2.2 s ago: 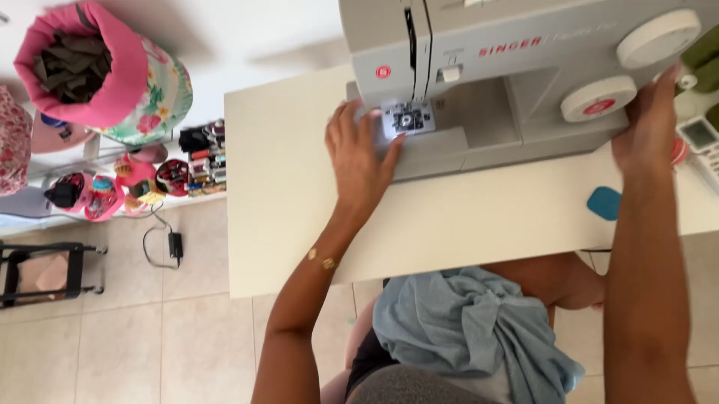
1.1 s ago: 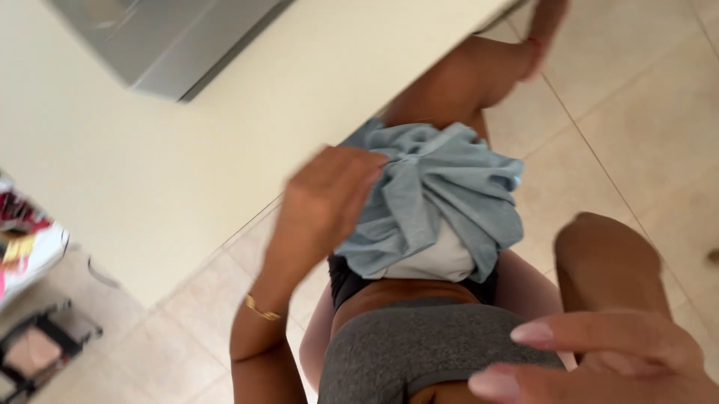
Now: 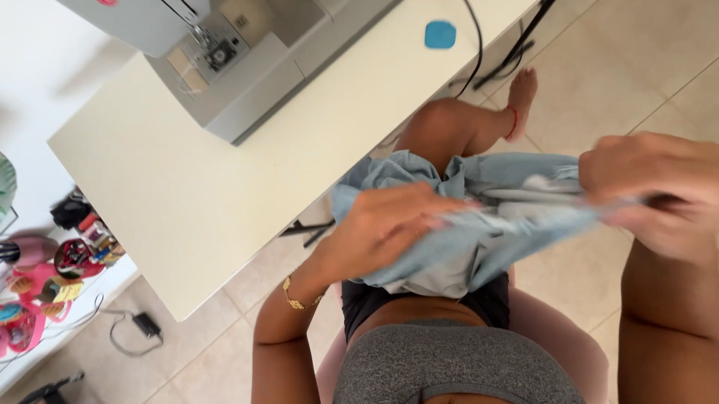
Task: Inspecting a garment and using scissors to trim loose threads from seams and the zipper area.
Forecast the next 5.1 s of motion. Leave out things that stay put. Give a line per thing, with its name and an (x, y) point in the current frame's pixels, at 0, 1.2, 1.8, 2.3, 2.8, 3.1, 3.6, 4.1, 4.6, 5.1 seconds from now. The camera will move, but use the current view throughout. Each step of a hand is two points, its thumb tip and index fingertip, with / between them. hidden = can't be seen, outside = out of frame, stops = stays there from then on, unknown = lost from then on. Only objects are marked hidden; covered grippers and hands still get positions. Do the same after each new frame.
light blue sparkly garment with zipper: (461, 219) (438, 205) (434, 205) (438, 201) (431, 205) (431, 203) (429, 200) (434, 206) (434, 207) (436, 213)
left hand: (445, 221)/(474, 203) (419, 217)/(417, 216) (393, 311)/(380, 313) (414, 229)/(432, 226) (430, 256)/(421, 251) (435, 256)/(429, 244) (436, 252)/(443, 243) (432, 263)/(436, 263) (425, 269)/(428, 278) (419, 279)/(411, 281)
right hand: (586, 231)/(585, 213) (463, 244)/(436, 208) (491, 145)/(481, 140) (515, 116)/(486, 125) (521, 196)/(497, 179) (446, 238)/(445, 227) (442, 259)/(450, 246) (445, 258)/(452, 261) (474, 226)/(481, 231) (478, 229)/(480, 227)

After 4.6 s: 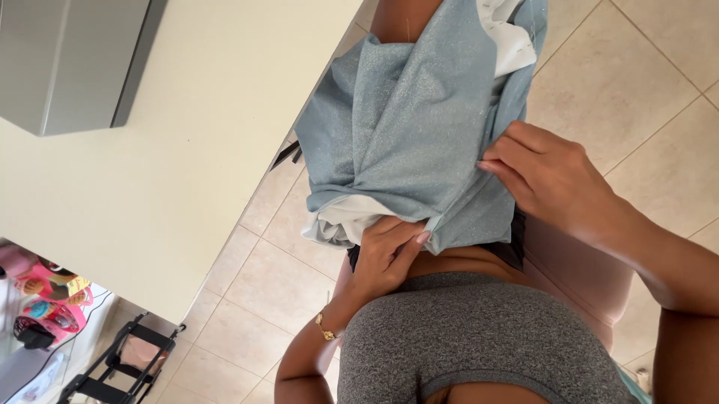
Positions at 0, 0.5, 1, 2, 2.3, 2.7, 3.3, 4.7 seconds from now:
light blue sparkly garment with zipper: (425, 135) (432, 132) (435, 126) (462, 163) (469, 146) (468, 141) (464, 140) hidden
left hand: (423, 233)/(429, 237) (419, 230)/(410, 232) (406, 223)/(388, 250) (550, 122)/(536, 106) (510, 78)/(506, 81) (478, 75)/(478, 76) (486, 88)/(479, 75) unknown
right hand: (482, 161)/(492, 166) (487, 148)/(490, 145) (505, 92)/(511, 94) (545, 98)/(551, 82) (523, 102)/(523, 100) (538, 74)/(536, 79) (537, 55)/(539, 60) outside

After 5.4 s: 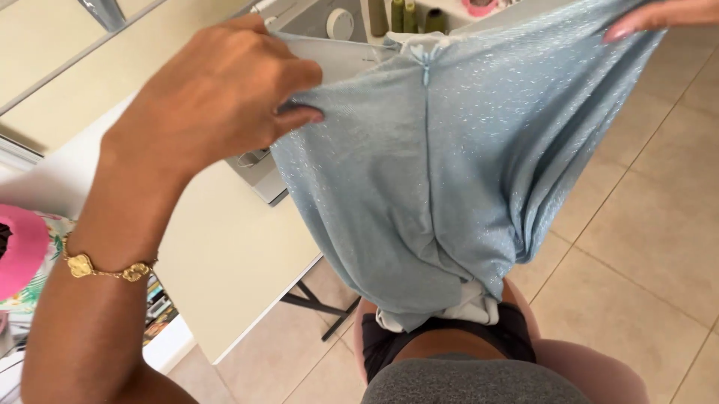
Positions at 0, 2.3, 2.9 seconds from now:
light blue sparkly garment with zipper: (444, 163) (431, 210) (438, 266)
left hand: (312, 132)/(275, 107) (247, 184)/(254, 173) (372, 278)/(353, 273)
right hand: (616, 131)/(628, 145) (577, 152)/(545, 135) (501, 238)/(499, 231)

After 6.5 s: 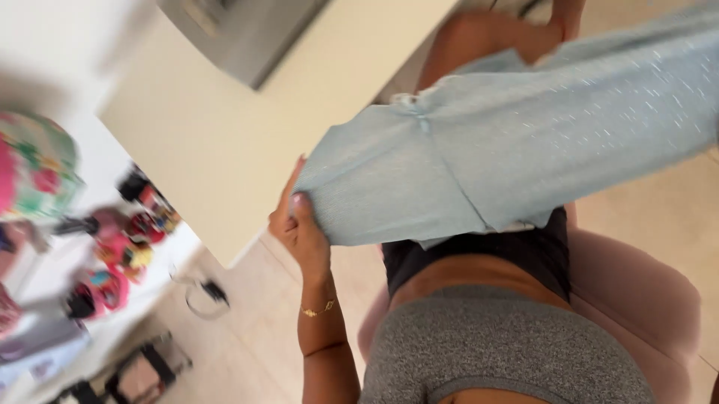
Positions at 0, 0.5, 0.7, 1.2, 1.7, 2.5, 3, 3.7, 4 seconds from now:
light blue sparkly garment with zipper: (483, 151) (493, 141) (484, 138) (476, 138) (463, 127) (452, 111) (451, 111) (457, 115) (449, 115)
loose white thread: hidden (459, 117) (458, 115) (452, 111) (445, 103) (452, 109) (452, 96) (431, 91) (391, 138)
left hand: (296, 192)/(296, 160) (352, 168)/(357, 150) (355, 159)/(363, 147) (390, 136)/(381, 124) (445, 99)/(439, 98) (452, 104)/(450, 100) (442, 84)/(445, 78) (403, 61)/(412, 71) (328, 123)/(336, 132)

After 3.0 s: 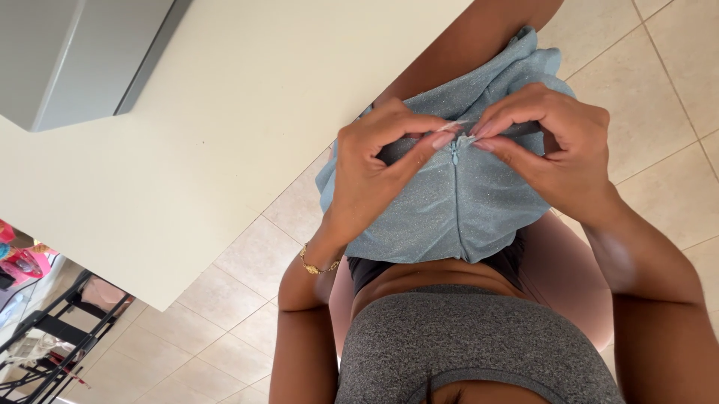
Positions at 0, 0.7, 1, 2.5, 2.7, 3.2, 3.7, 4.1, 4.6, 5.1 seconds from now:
light blue sparkly garment with zipper: (455, 174) (461, 173) (450, 168) (475, 158) (476, 157) (482, 160) (482, 163) (485, 168) (475, 186) (472, 225)
loose white thread: (455, 126) (431, 153) (363, 191) (293, 112) stops
left hand: (448, 134)/(454, 126) (398, 157)/(413, 168) (271, 249)/(285, 251) (463, 122)/(449, 151) (466, 122)/(454, 148) (471, 125)/(463, 148) (476, 139)/(459, 161) (477, 123)/(444, 149) (483, 117)/(445, 145) (499, 190)/(483, 192)
right hand: (474, 140)/(486, 130) (476, 142)/(490, 136) (475, 144)/(489, 138) (445, 157)/(456, 155) (450, 146)/(456, 146) (450, 164)/(452, 168) (444, 169)/(448, 181) (451, 198)/(469, 214) (470, 261)/(485, 275) (502, 234)/(541, 167)

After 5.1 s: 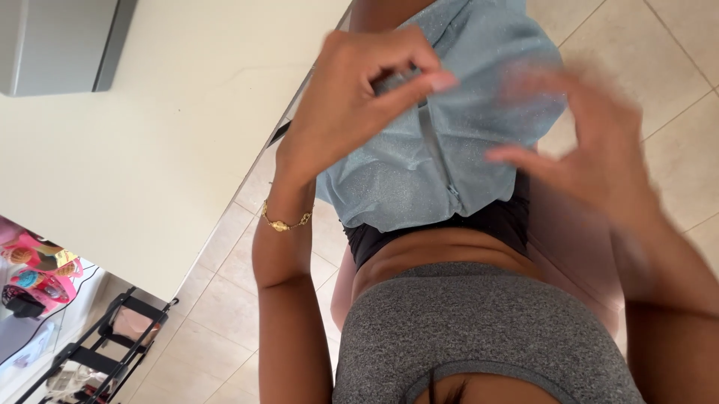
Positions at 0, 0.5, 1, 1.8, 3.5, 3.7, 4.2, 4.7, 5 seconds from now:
light blue sparkly garment with zipper: (438, 129) (458, 136) (488, 175) (450, 145) (459, 65) (470, 64) (471, 70) (458, 68) (445, 70)
left hand: (454, 79)/(444, 94) (360, 301)/(367, 285) (458, 237)/(483, 235) (360, 130)/(358, 102) (394, 98)/(406, 107) (400, 107)/(407, 115) (373, 101)/(393, 103) (356, 121)/(361, 102) (381, 124)/(368, 121)
right hand: (486, 162)/(513, 81) (629, 189)/(604, 168) (621, 325)/(606, 311) (480, 261)/(471, 256) unknown

